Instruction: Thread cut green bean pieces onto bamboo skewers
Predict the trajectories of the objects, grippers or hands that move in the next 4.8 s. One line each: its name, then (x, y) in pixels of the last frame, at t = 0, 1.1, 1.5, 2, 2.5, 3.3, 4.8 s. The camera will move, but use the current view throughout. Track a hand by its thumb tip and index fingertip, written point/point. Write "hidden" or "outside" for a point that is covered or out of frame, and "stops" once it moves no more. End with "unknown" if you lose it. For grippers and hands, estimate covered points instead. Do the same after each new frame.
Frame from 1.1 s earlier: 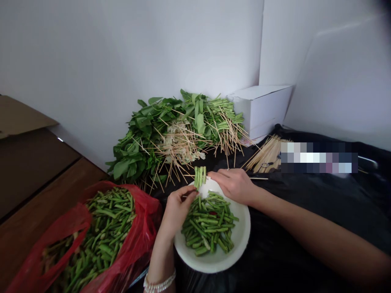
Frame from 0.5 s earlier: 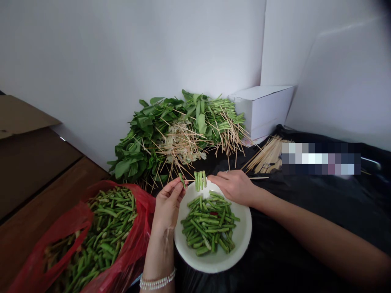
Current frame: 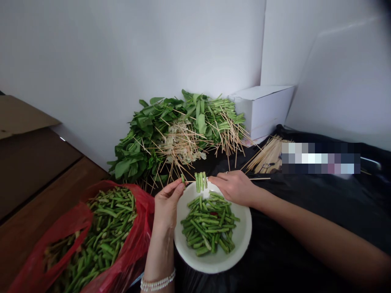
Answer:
green bean piece: (183, 178) (185, 181) (186, 181) (189, 182) (195, 181) (196, 179) (195, 182)
green bean piece: hidden hidden hidden hidden hidden (192, 187) (184, 181)
left hand: (184, 185)/(180, 180) (188, 187)/(186, 186) (189, 187)/(187, 186) (194, 189)/(191, 187) (203, 209)/(208, 207) (194, 190)/(194, 187) (184, 185)/(183, 179)

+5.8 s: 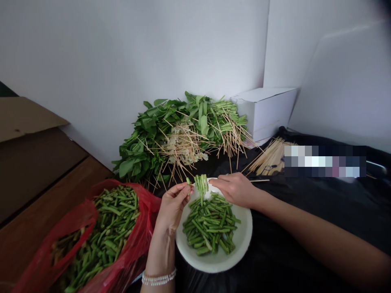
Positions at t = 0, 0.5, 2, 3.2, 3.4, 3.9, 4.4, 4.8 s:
bamboo skewer: (227, 182) (227, 181) (229, 178) (225, 182) (225, 182) (226, 181) (225, 183) (208, 177)
green bean piece: (197, 183) (197, 181) (200, 173) (196, 182) (197, 182) (196, 182) (196, 183) (176, 180)
green bean piece: (189, 181) (194, 181) (197, 172) (193, 181) (194, 181) (194, 181) (193, 182) (173, 179)
green bean piece: hidden hidden (193, 183) (184, 180) (184, 180) (187, 179) (190, 181) (171, 177)
left hand: (192, 187)/(189, 185) (202, 193)/(198, 187) (194, 189)/(194, 186) (184, 185)/(183, 181) (184, 185)/(183, 181) (187, 184)/(185, 180) (193, 186)/(193, 184) (177, 182)/(173, 184)
right hand: (218, 186)/(209, 184) (218, 185)/(211, 183) (220, 178)/(212, 176) (216, 184)/(209, 184) (217, 185)/(209, 184) (216, 185)/(209, 184) (216, 185)/(209, 185) (219, 177)/(211, 175)

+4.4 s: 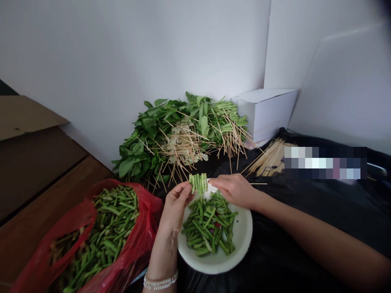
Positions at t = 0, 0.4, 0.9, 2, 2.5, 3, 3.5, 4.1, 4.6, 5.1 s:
bamboo skewer: (225, 183) (209, 177) (210, 168) hidden hidden hidden hidden hidden hidden hidden
bamboo skewer: hidden hidden hidden (250, 166) (245, 164) (236, 166) (226, 177) (230, 178) stops
green bean piece: (196, 183) (176, 180) (181, 177) hidden hidden hidden hidden hidden hidden hidden
green bean piece: (194, 182) (173, 179) (179, 177) hidden hidden hidden hidden hidden hidden hidden
green bean piece: (191, 181) (171, 178) (176, 177) hidden hidden hidden hidden hidden hidden hidden
green bean piece: hidden hidden hidden hidden hidden (209, 213) (190, 184) (180, 181) stops
left hand: (193, 186)/(193, 184) (177, 182)/(173, 184) (181, 184)/(177, 178) (206, 195)/(206, 185) (212, 209)/(217, 207) (213, 215)/(213, 216) (191, 185)/(190, 187) (180, 182)/(180, 184) stops
right hand: (216, 186)/(209, 185) (219, 177)/(212, 176) (230, 165)/(228, 168) (248, 165)/(245, 167) (245, 164)/(239, 164) (227, 167)/(223, 167) (225, 179)/(212, 174) stops

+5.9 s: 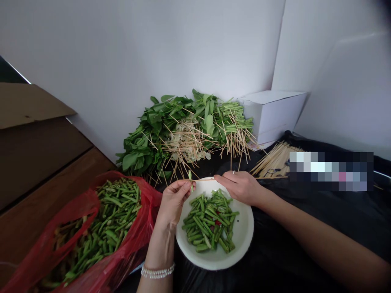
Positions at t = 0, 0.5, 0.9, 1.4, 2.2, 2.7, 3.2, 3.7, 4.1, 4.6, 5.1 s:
green bean piece: (191, 180) (201, 186) (207, 176) (209, 171) (207, 177) (207, 180) (205, 180) (206, 176) (212, 165) (207, 176) (207, 176)
green bean piece: hidden hidden hidden (199, 184) (183, 174) (188, 175) (200, 178) (202, 175) (208, 165) (202, 175) (202, 176)
green bean piece: hidden hidden hidden hidden hidden hidden hidden hidden (204, 193) (184, 176) (183, 173)
left hand: (192, 183)/(192, 185) (205, 191)/(204, 189) (206, 212)/(208, 197) (201, 191)/(200, 185) (185, 180)/(183, 174) (191, 184)/(190, 179) (208, 194)/(205, 186) (217, 225)/(221, 221) (205, 195)/(207, 192) (186, 181)/(184, 176) (185, 179)/(181, 176)
right hand: (224, 183)/(215, 178) (218, 191)/(212, 186) (224, 180)/(216, 176) (224, 178)/(216, 172) (222, 181)/(215, 178) (223, 183)/(215, 180) (222, 184)/(215, 181) (224, 180)/(215, 178) (228, 172)/(219, 167) (222, 181)/(215, 178) (224, 180)/(215, 179)

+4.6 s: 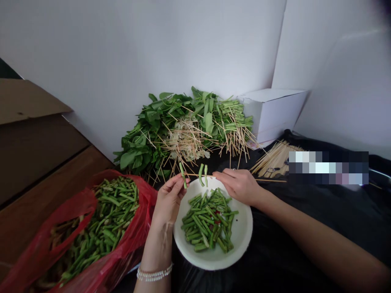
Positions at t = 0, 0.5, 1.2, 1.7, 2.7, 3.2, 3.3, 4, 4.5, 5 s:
green bean piece: (206, 175) (206, 175) (205, 177) (204, 183) (208, 172) (207, 174) stops
green bean piece: (201, 174) (201, 176) (200, 177) (201, 182) (205, 172) (204, 174) stops
green bean piece: (183, 175) (181, 172) (185, 174) (196, 180) (201, 172) (200, 174) stops
green bean piece: hidden hidden hidden hidden (201, 199) (183, 176) stops
left hand: (185, 180)/(183, 175) (183, 178)/(180, 175) (188, 181)/(185, 179) (200, 188)/(198, 186) (206, 203)/(208, 201) (185, 180)/(184, 176) stops

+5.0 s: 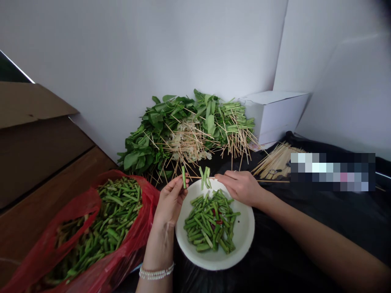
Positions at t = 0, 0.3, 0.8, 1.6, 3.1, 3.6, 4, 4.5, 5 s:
green bean piece: (184, 177) (185, 178) (185, 173) (190, 176) (200, 176) stops
green bean piece: hidden hidden hidden hidden hidden hidden hidden (202, 197) (186, 176)
left hand: (185, 179)/(186, 174) (188, 180)/(187, 176) (187, 180)/(185, 175) (193, 184)/(190, 180) (209, 207)/(213, 202) (204, 204)/(208, 200) (205, 204)/(211, 202) (204, 202)/(208, 198) (189, 180)/(185, 176)

